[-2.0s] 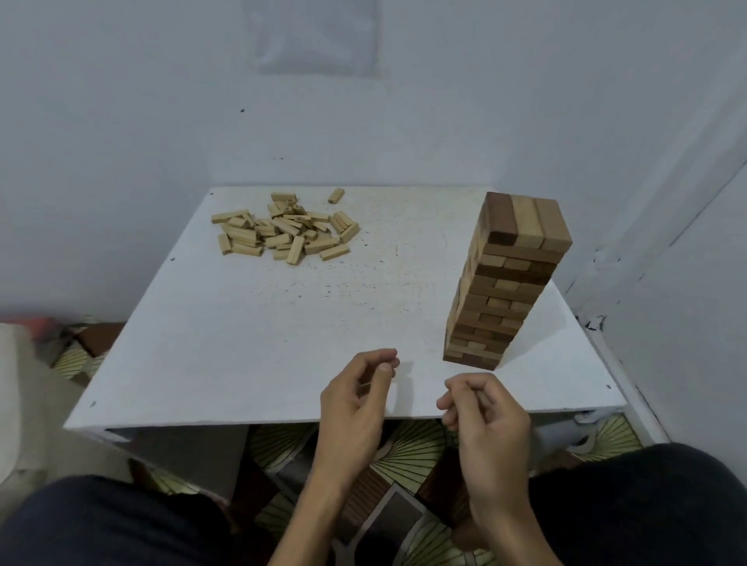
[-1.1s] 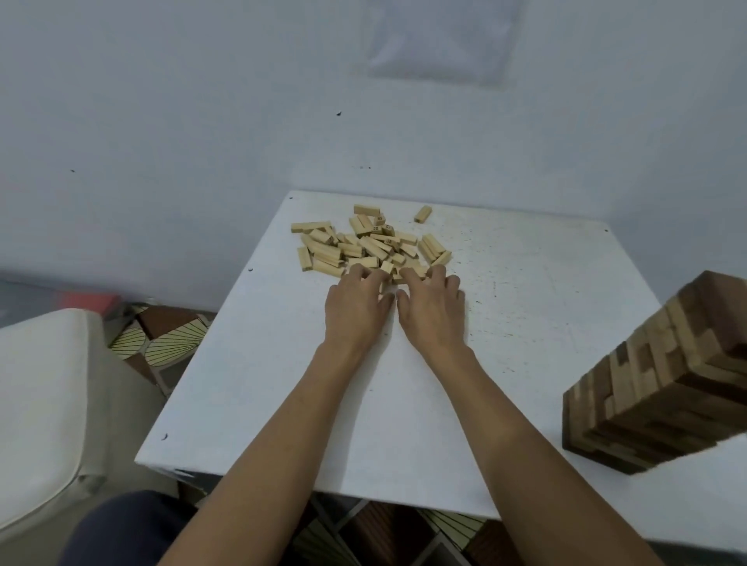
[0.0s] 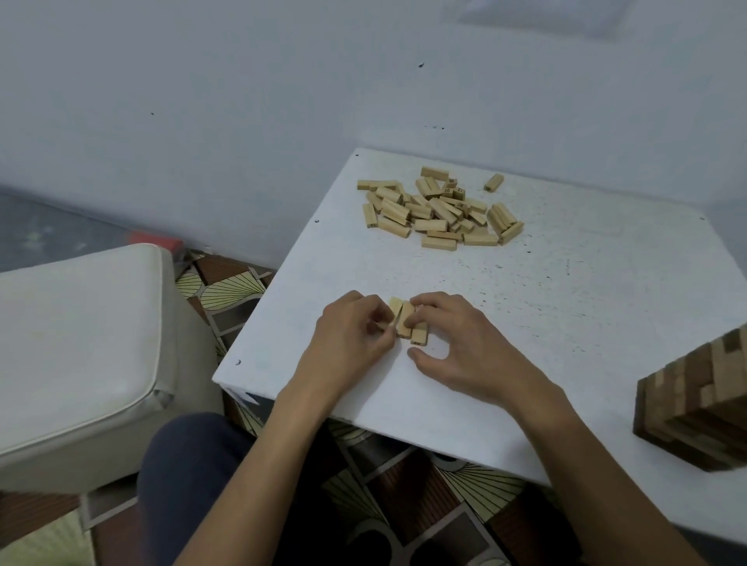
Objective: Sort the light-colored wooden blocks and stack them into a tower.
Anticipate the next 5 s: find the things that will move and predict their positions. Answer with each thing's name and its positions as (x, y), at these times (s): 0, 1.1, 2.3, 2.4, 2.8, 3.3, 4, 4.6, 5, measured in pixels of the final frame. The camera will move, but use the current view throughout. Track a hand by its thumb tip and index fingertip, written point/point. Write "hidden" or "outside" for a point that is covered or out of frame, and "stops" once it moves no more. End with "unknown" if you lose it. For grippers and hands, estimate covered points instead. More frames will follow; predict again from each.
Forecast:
light wooden block: (393, 310) (399, 327) (433, 353) stops
light wooden block: (405, 320) (413, 329) (434, 339) stops
light wooden block: (420, 330) (428, 332) (436, 326) stops
left hand: (393, 326)/(389, 322) (439, 347)/(391, 298) (426, 359)/(407, 300) (422, 359)/(404, 301) (413, 361)/(397, 328) (425, 354)/(410, 303) (429, 356)/(412, 297) (416, 358)/(400, 321) (418, 352)/(407, 303)
right hand: (410, 351)/(407, 328) (444, 324)/(424, 300) (436, 363)/(475, 299) (434, 378)/(476, 315) (445, 373)/(468, 321) (456, 362)/(470, 310) (442, 352)/(467, 304) (447, 371)/(465, 312) (446, 355)/(469, 309)

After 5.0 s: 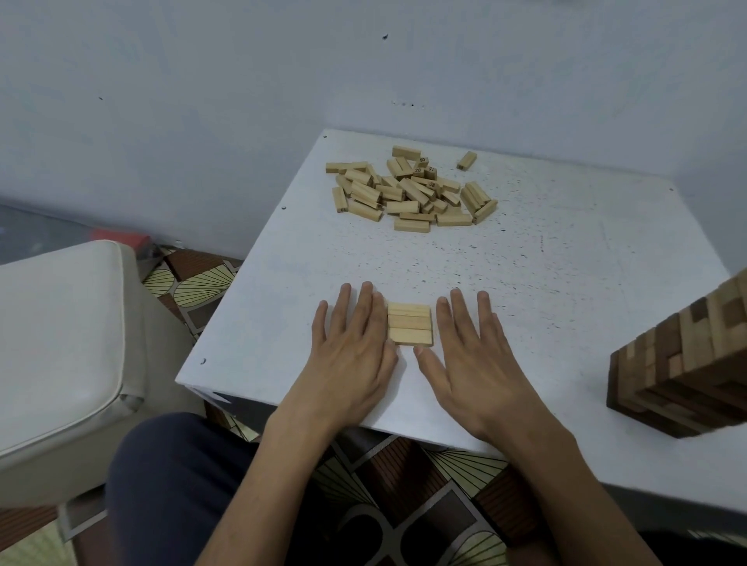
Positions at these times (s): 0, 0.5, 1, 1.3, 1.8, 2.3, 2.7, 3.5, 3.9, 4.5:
light wooden block: (403, 207) (403, 207) (404, 209) (399, 211) (393, 237) (397, 270) (402, 274) (382, 269) (381, 269) (383, 262)
light wooden block: (412, 225) (412, 225) (420, 227) (419, 231) (410, 276) (410, 294) (414, 286) (404, 265) (397, 265) (395, 264)
light wooden block: (417, 217) (417, 217) (424, 218) (423, 221) (415, 265) (434, 285) (433, 287) (419, 268) (410, 265) (408, 263)
left hand: (390, 339)/(379, 289) (394, 233)/(399, 214) (408, 219)/(410, 201) (405, 217)/(402, 204) (373, 245)/(380, 238) (385, 269)/(385, 267) (411, 276)/(400, 259) (381, 250)/(387, 236) (382, 286)/(390, 241) (389, 280)/(396, 235)
right hand: (419, 340)/(443, 291) (437, 224)/(435, 209) (420, 227)/(428, 211) (418, 233)/(422, 226) (426, 272)/(417, 257) (447, 282)/(440, 272) (436, 279)/(429, 269) (431, 263)/(419, 255) (422, 266)/(409, 259) (415, 269)/(406, 256)

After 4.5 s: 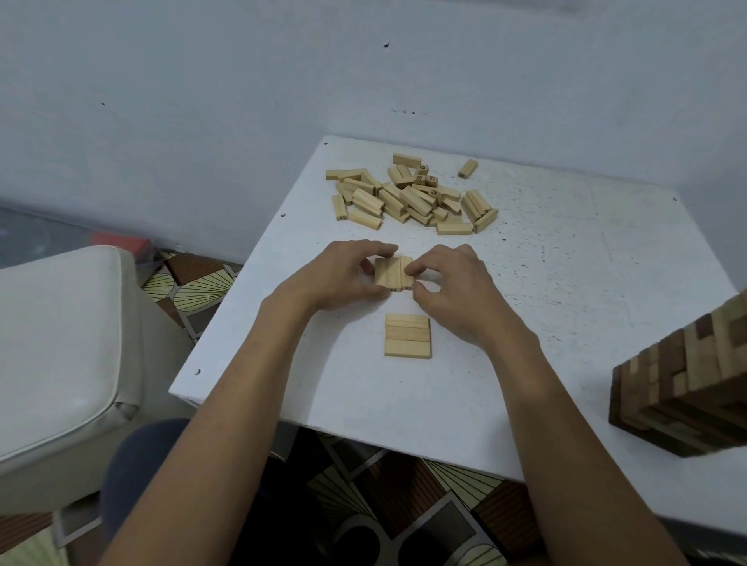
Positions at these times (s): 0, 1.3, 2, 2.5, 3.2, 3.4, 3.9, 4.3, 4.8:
light wooden block: (382, 272) (395, 322) (394, 330) (381, 331) (308, 342) stops
light wooden block: (393, 273) (409, 323) (410, 331) (396, 331) (324, 339) stops
light wooden block: (406, 273) (424, 323) (425, 331) (411, 331) (340, 336) stops
left hand: (388, 289)/(395, 244) (404, 343)/(413, 277) (402, 354)/(413, 285) (394, 353)/(403, 283) (325, 362)/(323, 292) (324, 364)/(323, 293) (315, 372)/(308, 295) stops
right hand: (414, 279)/(405, 266) (416, 345)/(409, 288) (413, 355)/(407, 297) (397, 355)/(386, 304) (327, 365)/(308, 309) (326, 366)/(308, 311) (344, 368)/(325, 304) (347, 361)/(327, 302) (345, 362)/(327, 303)

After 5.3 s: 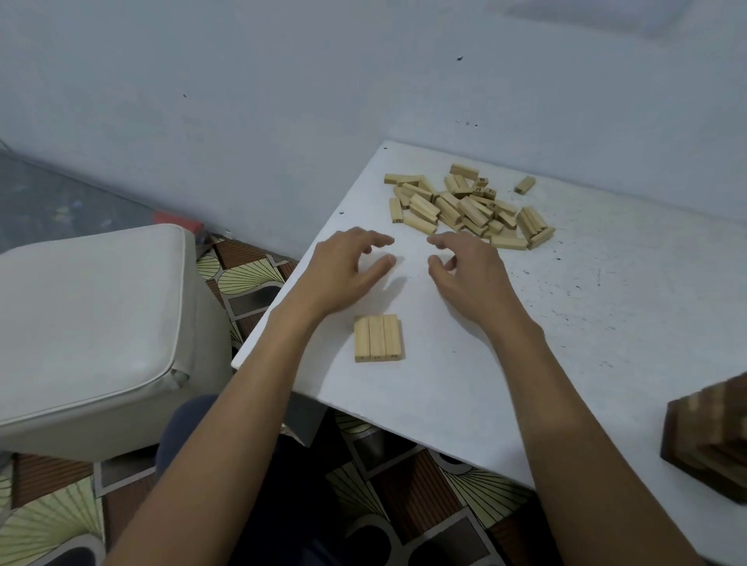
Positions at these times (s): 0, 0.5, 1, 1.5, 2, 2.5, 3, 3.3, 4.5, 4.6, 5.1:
light wooden block: (396, 210) (411, 237) (428, 268) (449, 304) (483, 355) (494, 388) (501, 391) stops
light wooden block: (419, 223) (416, 227) (426, 237) (478, 310) (496, 361) (496, 373) (501, 376) stops
light wooden block: (424, 211) (445, 241) (466, 272) (488, 303) (510, 351) (507, 362) stops
left hand: (391, 255)/(391, 241) (394, 225)/(398, 214) (407, 240)/(406, 239) (443, 299)/(456, 294) (483, 353)/(493, 342) (499, 391)/(512, 345) (495, 389)/(498, 348) (495, 385)/(494, 345) (484, 400)/(478, 339) (485, 403)/(480, 338) (471, 395)/(468, 349)
right hand: (432, 254)/(428, 236) (432, 239)/(430, 225) (438, 243)/(439, 236) (488, 320)/(492, 314) (518, 372)/(510, 368) (521, 377)/(515, 361) (511, 397)/(509, 361) (517, 402)/(512, 374) (498, 409)/(536, 368) stops

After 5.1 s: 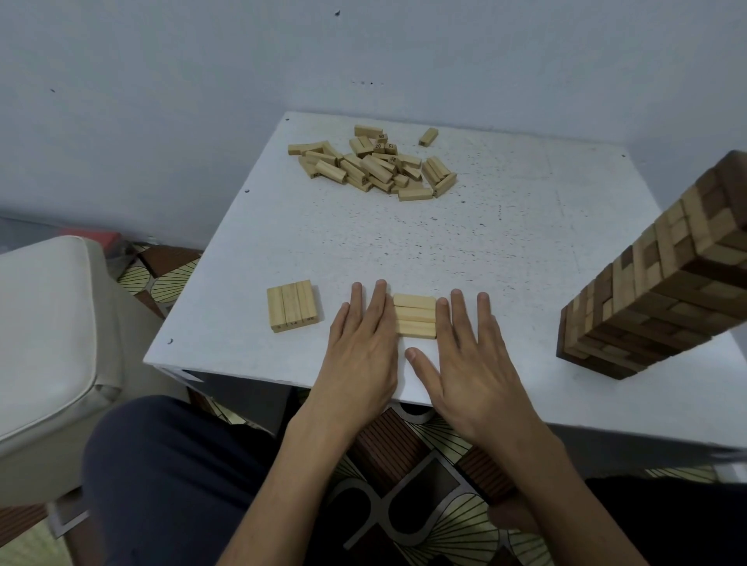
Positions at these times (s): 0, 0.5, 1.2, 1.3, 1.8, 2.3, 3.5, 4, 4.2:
light wooden block: (416, 330) (416, 330) (414, 330) (414, 331) (337, 313) (287, 309) stops
light wooden block: (416, 315) (416, 315) (414, 316) (414, 317) (335, 299) (286, 297) stops
light wooden block: (414, 301) (415, 303) (413, 303) (414, 303) (333, 285) (283, 283) stops
left hand: (388, 339)/(385, 300) (399, 323)/(390, 272) (398, 325)/(403, 256) (402, 329)/(402, 255) (328, 324)/(313, 230) (279, 322)/(270, 243) (238, 284)/(244, 262) (243, 286)/(252, 270) (249, 288)/(255, 271)
right hand: (412, 350)/(444, 299) (421, 340)/(446, 280) (428, 333)/(431, 270) (429, 332)/(428, 269) (355, 323)/(345, 243) (309, 317)/(293, 243) (314, 270)/(315, 246) (307, 273)/(308, 252) (305, 276)/(305, 254)

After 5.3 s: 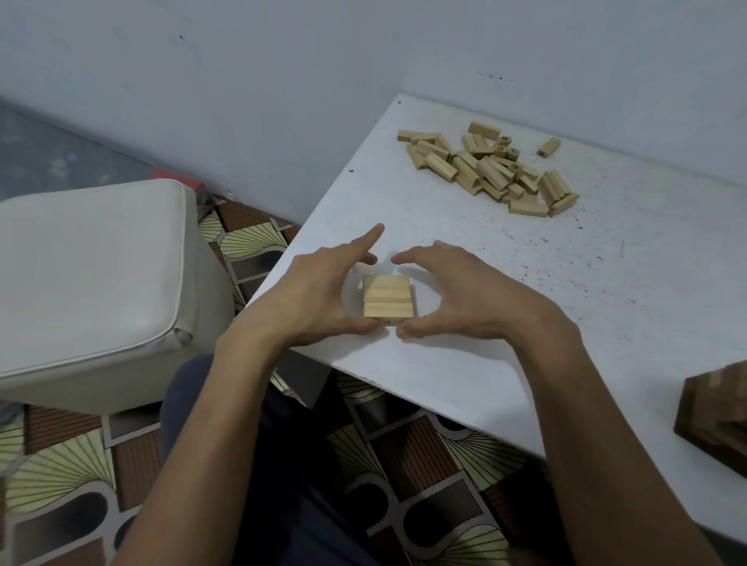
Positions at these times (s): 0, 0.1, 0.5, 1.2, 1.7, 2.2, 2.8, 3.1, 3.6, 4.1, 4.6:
left hand: (386, 325)/(379, 218) (388, 324)/(387, 219) (391, 320)/(390, 219) (392, 317)/(399, 225) (395, 317)/(398, 225) (385, 320)/(391, 223) (383, 319)/(391, 227) (399, 327)/(397, 225) (433, 204)/(437, 172) (435, 170)/(454, 152) (454, 169)/(463, 155)
right hand: (396, 330)/(390, 249) (397, 328)/(389, 252) (399, 326)/(390, 275) (397, 328)/(389, 284) (390, 329)/(385, 281) (395, 330)/(390, 279) (395, 329)/(391, 282) (392, 327)/(386, 255) (496, 197)/(501, 173) (497, 193)/(504, 170) (510, 185)/(509, 178)

